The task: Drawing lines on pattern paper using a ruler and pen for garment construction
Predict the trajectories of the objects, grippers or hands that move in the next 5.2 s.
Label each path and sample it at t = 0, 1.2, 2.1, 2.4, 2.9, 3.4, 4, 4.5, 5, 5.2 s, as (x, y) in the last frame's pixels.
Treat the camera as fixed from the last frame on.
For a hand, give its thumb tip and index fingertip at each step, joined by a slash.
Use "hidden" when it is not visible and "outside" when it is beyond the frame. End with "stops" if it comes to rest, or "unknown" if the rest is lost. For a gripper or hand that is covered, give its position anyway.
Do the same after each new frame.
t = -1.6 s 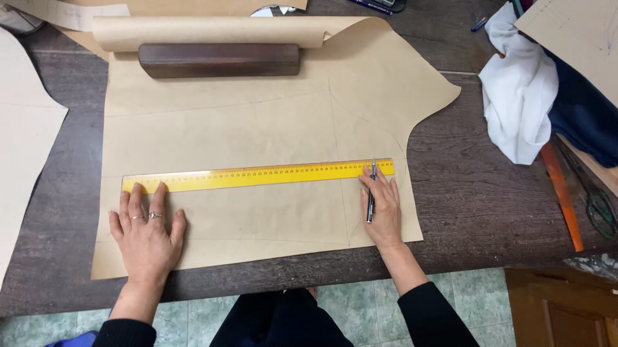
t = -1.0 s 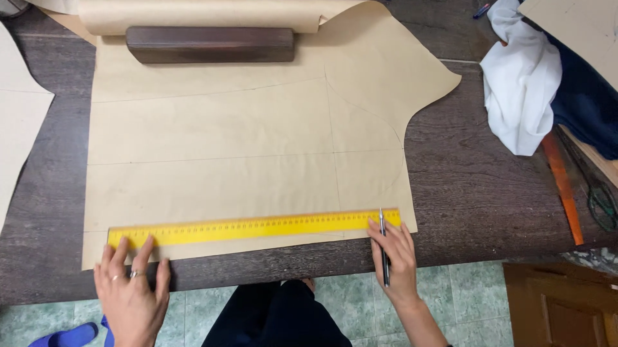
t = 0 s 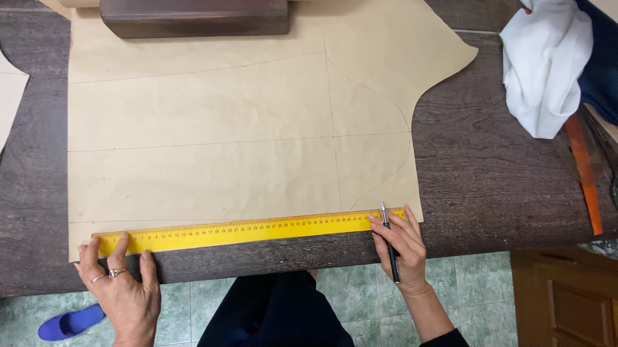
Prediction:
long yellow ruler: (252, 231) (254, 230) (254, 229) (255, 229) (257, 228) (256, 227) (253, 236) (221, 246) (218, 244) (217, 241)
black pen with silver tip: (390, 243) (394, 240) (394, 240) (394, 241) (394, 239) (394, 237) (241, 204) (34, 237) (41, 239) (75, 204)
right hand: (375, 234)/(372, 226) (381, 230)/(378, 221) (382, 228)/(377, 220) (379, 228)/(376, 223) (380, 227)/(377, 222) (381, 226)/(377, 220) (218, 206)/(210, 200) (25, 266)/(48, 257) (36, 260)/(54, 251) (57, 226)/(62, 223)

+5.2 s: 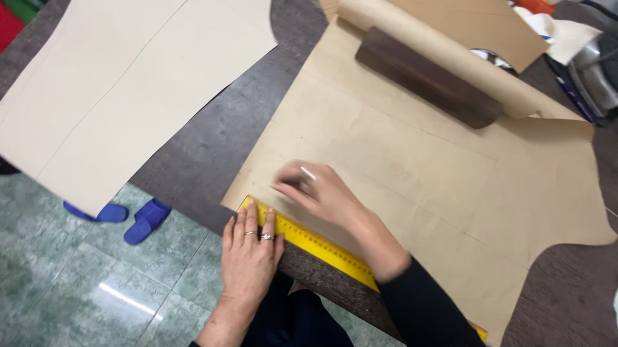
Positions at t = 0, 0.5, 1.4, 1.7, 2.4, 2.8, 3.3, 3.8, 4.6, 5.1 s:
long yellow ruler: (350, 264) (365, 258) (412, 157) (423, 143) (432, 142) (429, 134) (441, 132) (445, 136) stops
black pen with silver tip: (295, 178) (457, 312) (503, 218) (517, 199) (520, 190) (516, 211) (525, 203) stops
left hand: (281, 231)/(270, 210) (298, 223)/(286, 190) (345, 135)/(325, 94) (352, 168)/(359, 119) (366, 188)/(360, 196) (363, 131)/(364, 99) (368, 126)/(369, 98) (365, 125)/(372, 106) (360, 123)/(370, 106) (356, 125)/(363, 106)
right hand: (276, 188)/(276, 186) (426, 312)/(440, 285) (481, 211)/(486, 194) (497, 197)/(507, 179) (502, 182)/(514, 170) (500, 201)/(514, 188) (505, 196)/(521, 181) (510, 194)/(522, 182) stops

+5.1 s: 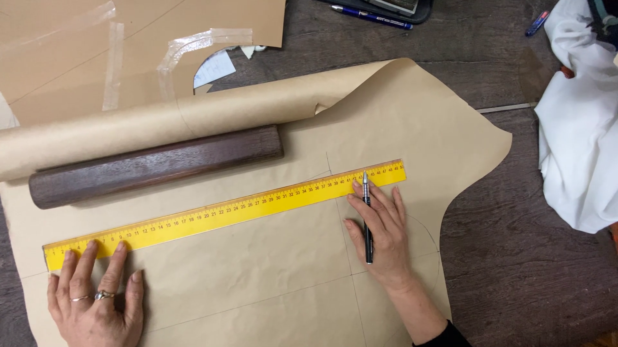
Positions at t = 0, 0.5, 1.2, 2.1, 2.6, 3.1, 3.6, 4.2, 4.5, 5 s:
long yellow ruler: (234, 212) (234, 211) (238, 209) (240, 208) (228, 212) (225, 227) (183, 248) (181, 252) (179, 265) outside
black pen with silver tip: (367, 218) (367, 218) (369, 217) (369, 214) (373, 225) (60, 248) outside outside (187, 280) outside
left hand: (135, 269)/(121, 247) (135, 269)/(120, 247) (137, 268)/(121, 245) (135, 269)/(119, 246) (134, 269)/(118, 247) (132, 283)/(112, 260) (131, 287)/(112, 262) (129, 291)/(112, 266) (129, 300)/(115, 275) outside
right hand: (347, 219)/(348, 199) (346, 219)/(348, 199) (348, 216)/(350, 198) (349, 215)/(351, 197) (357, 223)/(355, 207) (28, 275)/(21, 264) outside outside (172, 278)/(148, 270) outside

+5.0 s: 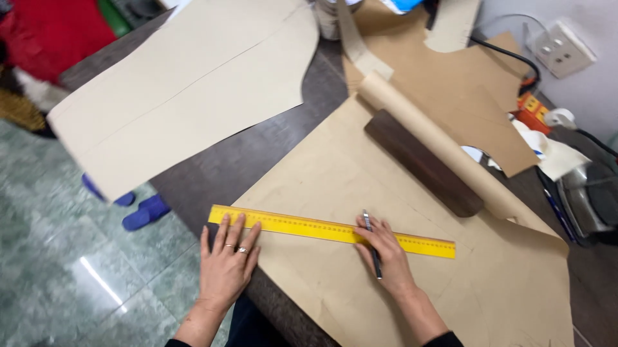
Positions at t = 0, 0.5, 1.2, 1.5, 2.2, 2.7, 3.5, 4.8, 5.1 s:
long yellow ruler: (332, 231) (294, 229) (258, 214) (262, 209) (263, 206) stops
black pen with silver tip: (373, 245) (303, 240) (335, 157) (341, 151) stops
left hand: (259, 248)/(259, 223) (249, 254)/(247, 232) (237, 247)/(231, 231) (237, 245)/(236, 229) stops
right hand: (354, 247)/(355, 229) (288, 241)/(281, 231) (317, 168)/(319, 146) (320, 157)/(330, 140) (325, 153)/(334, 141) stops

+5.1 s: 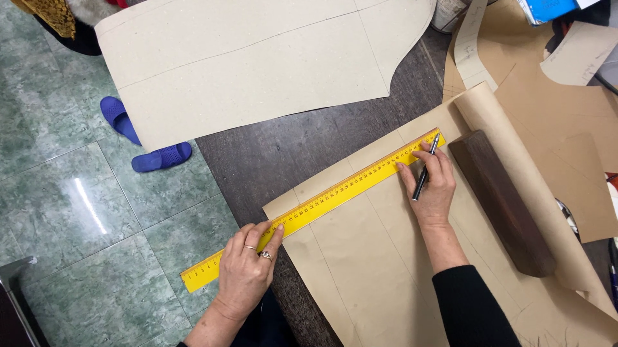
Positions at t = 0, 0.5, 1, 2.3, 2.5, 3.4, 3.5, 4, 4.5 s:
black pen with silver tip: (425, 168) (425, 167) (425, 168) (421, 174) (363, 183) (301, 207) (302, 206) (367, 170) (427, 136)
left hand: (275, 242)/(281, 226) (276, 240)/(281, 223) (287, 255)/(283, 231) (326, 228)/(346, 196) (330, 233)/(317, 213) (321, 232)/(312, 231) (321, 233)/(311, 231) (340, 237)/(339, 199) (340, 238)/(345, 198)
right hand: (401, 164)/(416, 155) (401, 162)/(416, 153) (400, 164)/(415, 154) (409, 161)/(402, 149) (337, 181)/(327, 174) (283, 226)/(279, 220) (287, 225)/(281, 219) (348, 185)/(341, 178) (408, 147)/(403, 148)

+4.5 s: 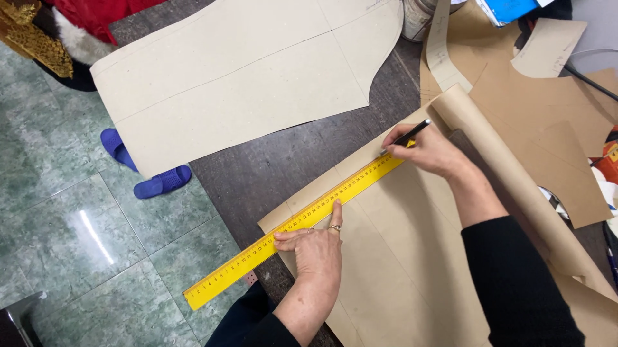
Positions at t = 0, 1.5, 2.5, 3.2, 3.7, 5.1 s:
long yellow ruler: (312, 215) (315, 217) (337, 204) (341, 184) (335, 183) (345, 194)
black pen with silver tip: (407, 136) (447, 288) (447, 296) (465, 304) stops
left hand: (336, 242)/(338, 202) (342, 254)/(341, 204) (335, 257)/(339, 203) (299, 219)/(320, 194) (299, 209)/(311, 194) (311, 215)/(323, 207)
right hand: (390, 148)/(385, 150) (428, 280)/(437, 262) (435, 286)/(444, 274) (457, 288)/(465, 282) stops

